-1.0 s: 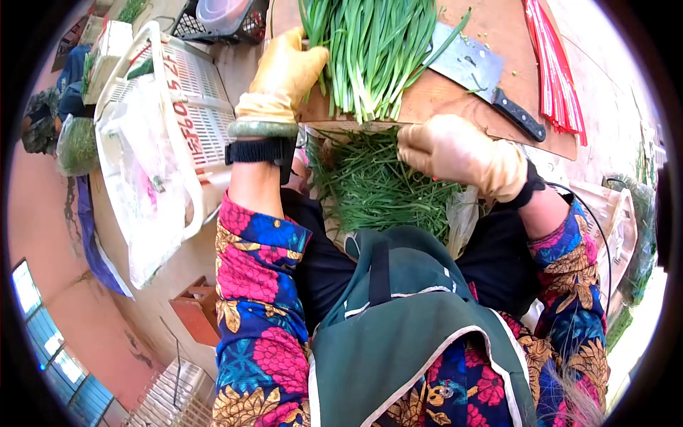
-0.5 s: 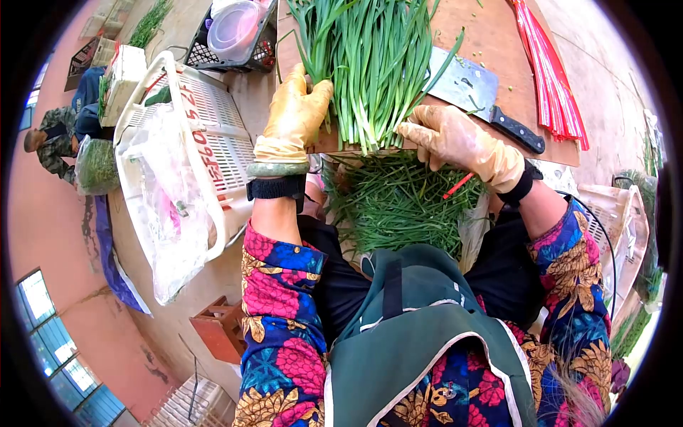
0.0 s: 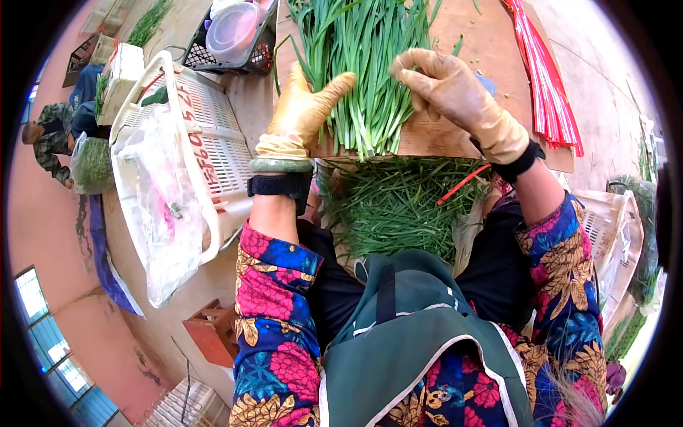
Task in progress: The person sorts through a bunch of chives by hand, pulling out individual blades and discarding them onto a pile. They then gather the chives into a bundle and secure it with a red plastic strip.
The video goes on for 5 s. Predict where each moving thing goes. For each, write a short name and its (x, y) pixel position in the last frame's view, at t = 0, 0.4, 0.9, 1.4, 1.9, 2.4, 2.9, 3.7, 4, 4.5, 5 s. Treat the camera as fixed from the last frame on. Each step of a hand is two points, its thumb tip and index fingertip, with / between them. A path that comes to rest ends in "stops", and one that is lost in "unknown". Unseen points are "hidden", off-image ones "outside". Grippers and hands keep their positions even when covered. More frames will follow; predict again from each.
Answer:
single green chive stalk: hidden hidden hidden hidden hidden hidden hidden hidden (352, 68) (368, 104) (397, 106)
left hand: (347, 80)/(315, 66) (334, 85)/(320, 67) (331, 85)/(317, 69) (377, 101)/(326, 60) (385, 109)/(314, 60) (387, 110)/(313, 59) (388, 108)/(315, 58) (382, 129)/(318, 62) (374, 119)/(327, 60) (374, 119)/(337, 58) (364, 90)/(345, 61)
right hand: (395, 77)/(390, 77) (381, 78)/(377, 70) (379, 70)/(377, 56) (383, 70)/(386, 61) (367, 75)/(384, 71) (365, 71)/(379, 79) (365, 67)/(376, 74) (375, 57)/(377, 61) (363, 93)/(367, 94) (375, 120)/(379, 124) (414, 61)/(405, 70)

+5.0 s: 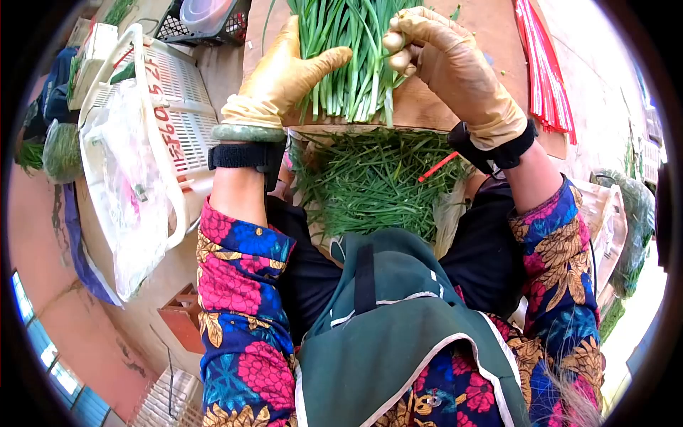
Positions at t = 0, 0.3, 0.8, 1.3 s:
single green chive stalk: (386, 66) (411, 65) (457, 44) (619, 249)
left hand: (347, 50)/(327, 20) (357, 55)/(301, 19) (351, 50)/(310, 19) (337, 38)/(307, 3)
right hand: (410, 18)/(398, 27) (413, 51)/(412, 63) (562, 63)/(548, 57) (622, 259)/(618, 261)

